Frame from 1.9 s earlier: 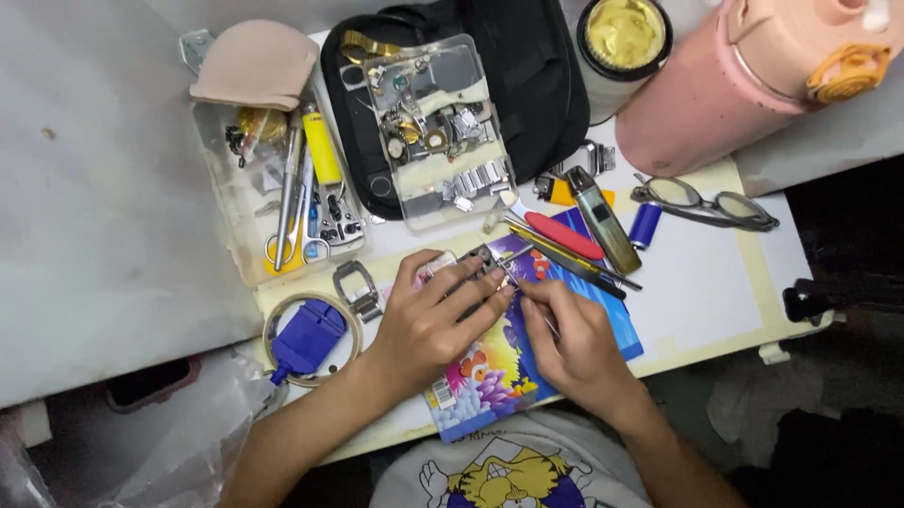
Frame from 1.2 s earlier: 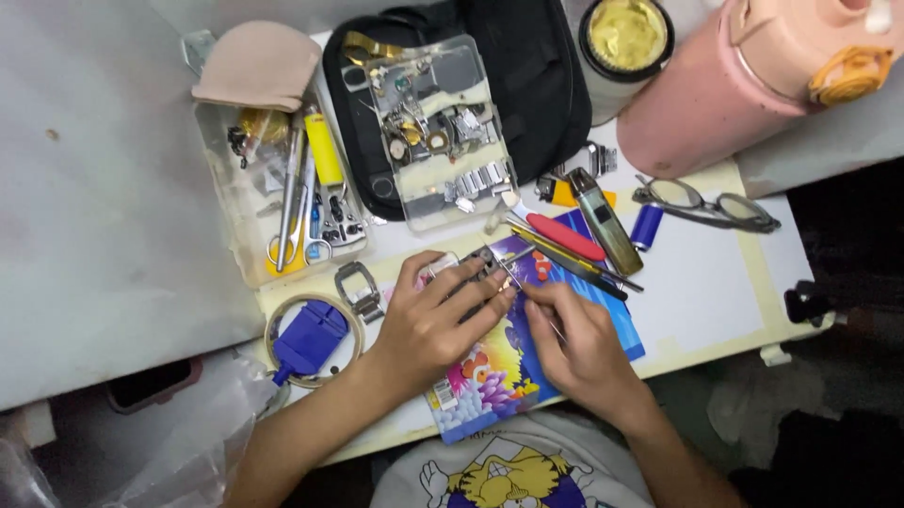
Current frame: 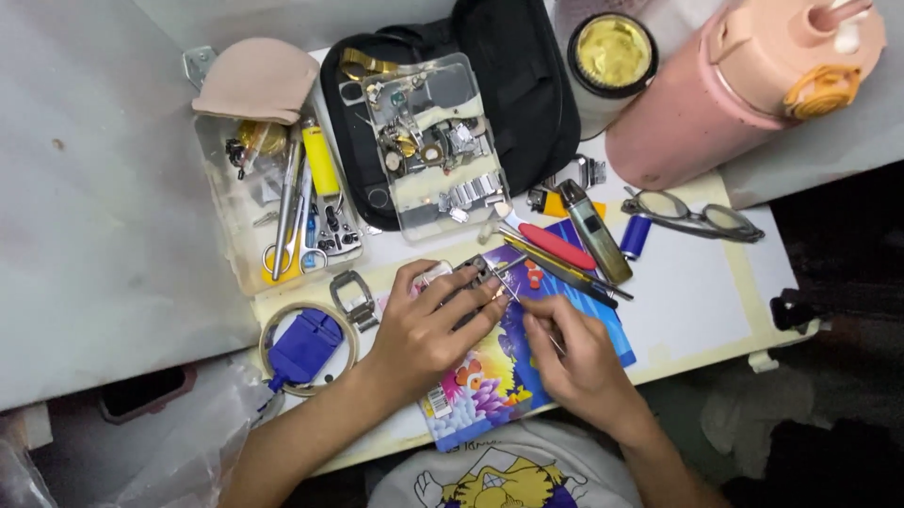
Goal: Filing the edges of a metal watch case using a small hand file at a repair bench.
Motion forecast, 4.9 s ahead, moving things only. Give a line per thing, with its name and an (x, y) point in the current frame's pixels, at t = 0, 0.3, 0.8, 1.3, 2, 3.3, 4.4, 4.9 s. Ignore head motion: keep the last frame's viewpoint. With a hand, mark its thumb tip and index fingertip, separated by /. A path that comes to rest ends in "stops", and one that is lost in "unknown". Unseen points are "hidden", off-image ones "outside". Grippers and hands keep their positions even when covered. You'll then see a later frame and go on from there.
thin metal needle file: (520, 302) (522, 307) (512, 294) (518, 302) (519, 302) (508, 287) (507, 286) (522, 306)
right hand: (526, 326)/(524, 315) (530, 333)/(527, 319) (515, 316)/(514, 301) (523, 328)/(521, 314) (525, 326)/(521, 313) (519, 306)/(511, 296) (514, 310)/(513, 301) (529, 326)/(521, 317)

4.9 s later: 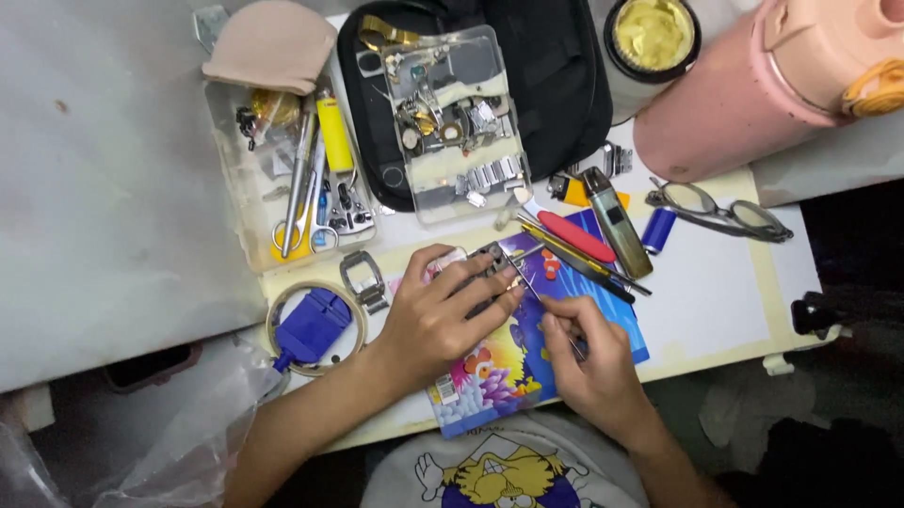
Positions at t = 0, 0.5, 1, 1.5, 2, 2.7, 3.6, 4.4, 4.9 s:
thin metal needle file: (541, 301) (528, 282) (525, 279) (534, 295) (525, 283) stops
right hand: (547, 321)/(539, 312) (533, 305)/(522, 293) (531, 305)/(528, 291) (540, 323)/(537, 314) (535, 302)/(522, 289) (539, 308)/(528, 302) (534, 303)/(524, 297) (539, 312)/(528, 304) (538, 310)/(532, 307)

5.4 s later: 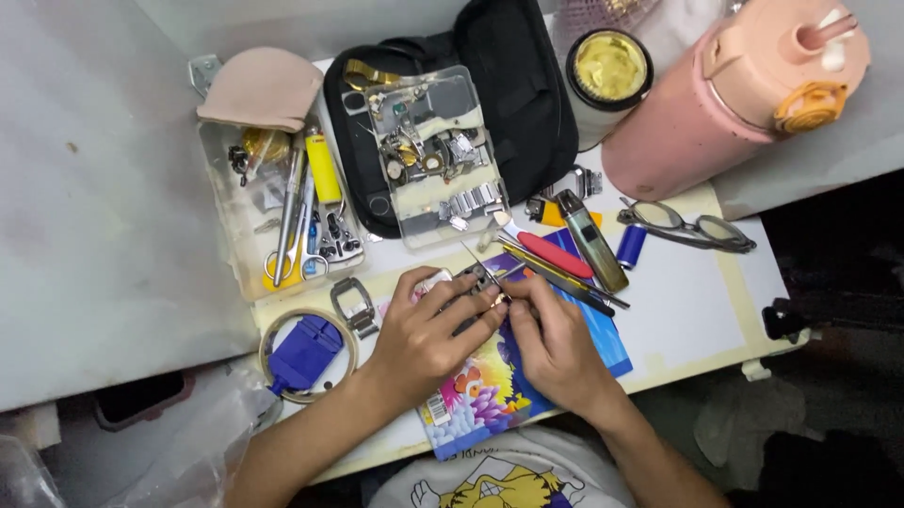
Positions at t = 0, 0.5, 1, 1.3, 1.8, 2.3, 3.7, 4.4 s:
right hand: (517, 300)/(500, 291) (523, 320)/(512, 313) (516, 305)/(506, 303) (522, 318)/(514, 313) (514, 298)/(499, 287) (524, 319)/(514, 311) (513, 300)/(495, 289) (514, 301)/(501, 293)

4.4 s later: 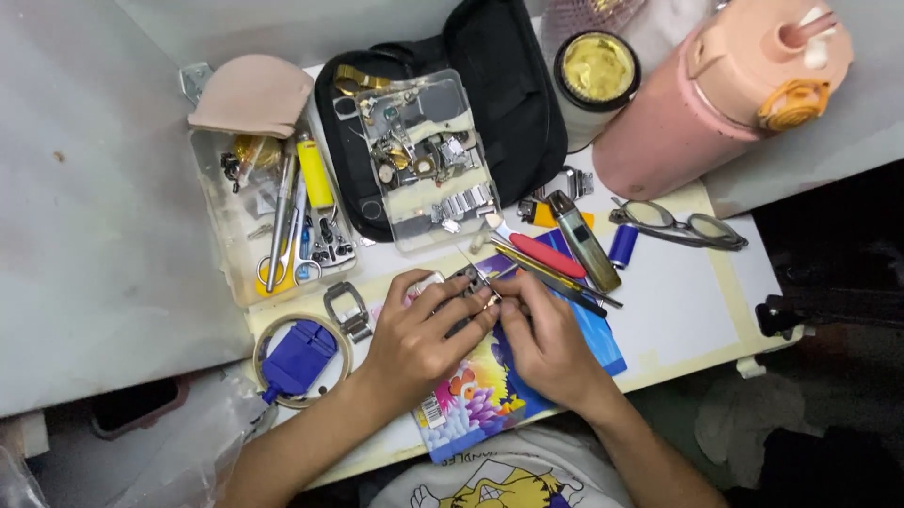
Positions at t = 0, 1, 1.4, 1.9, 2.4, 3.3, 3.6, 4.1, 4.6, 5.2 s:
thin metal needle file: (492, 288) (506, 309) (503, 306) (497, 297) (493, 292) (502, 308) (495, 297) stops
right hand: (506, 302)/(493, 295) (520, 326)/(509, 321) (518, 323)/(508, 316) (508, 310)/(498, 305) (503, 303)/(493, 296) (518, 326)/(507, 320) (504, 310)/(494, 305) (513, 318)/(503, 312) (516, 320)/(505, 314) (509, 315)/(496, 307)

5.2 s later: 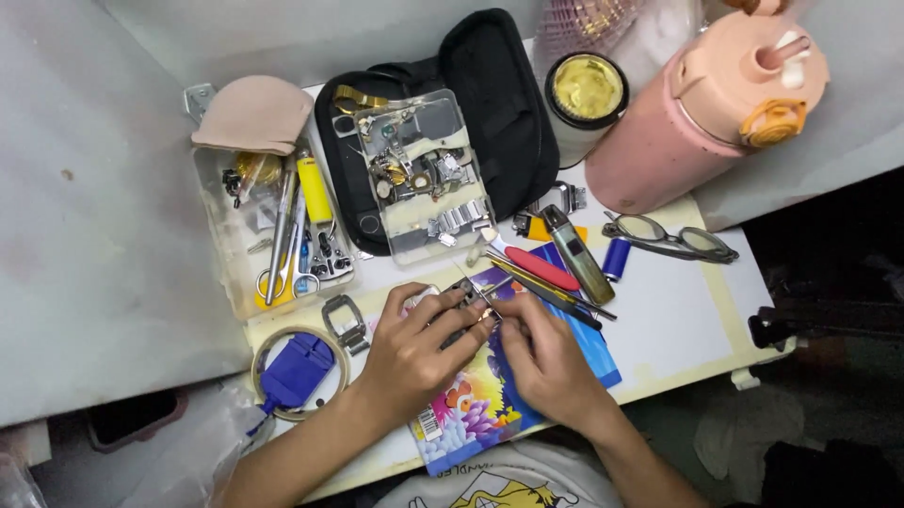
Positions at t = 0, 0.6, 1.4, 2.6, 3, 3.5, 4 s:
right hand: (504, 324)/(492, 317) (503, 324)/(495, 317) (499, 322)/(489, 313) (502, 325)/(492, 320) (512, 342)/(503, 332) (505, 333)/(498, 324) (495, 320)/(484, 311)

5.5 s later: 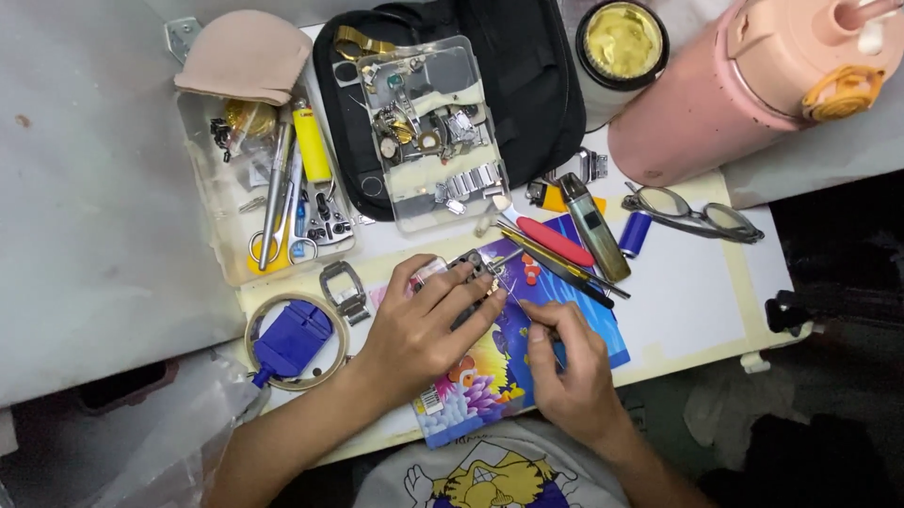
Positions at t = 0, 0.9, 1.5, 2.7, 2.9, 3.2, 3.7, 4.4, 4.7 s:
right hand: (537, 332)/(525, 309) (529, 328)/(521, 303) (522, 322)/(515, 304) (524, 335)/(520, 319) (519, 323)/(513, 310) (514, 323)/(509, 309) (517, 319)/(514, 304) (518, 331)/(515, 312) (518, 331)/(515, 315)

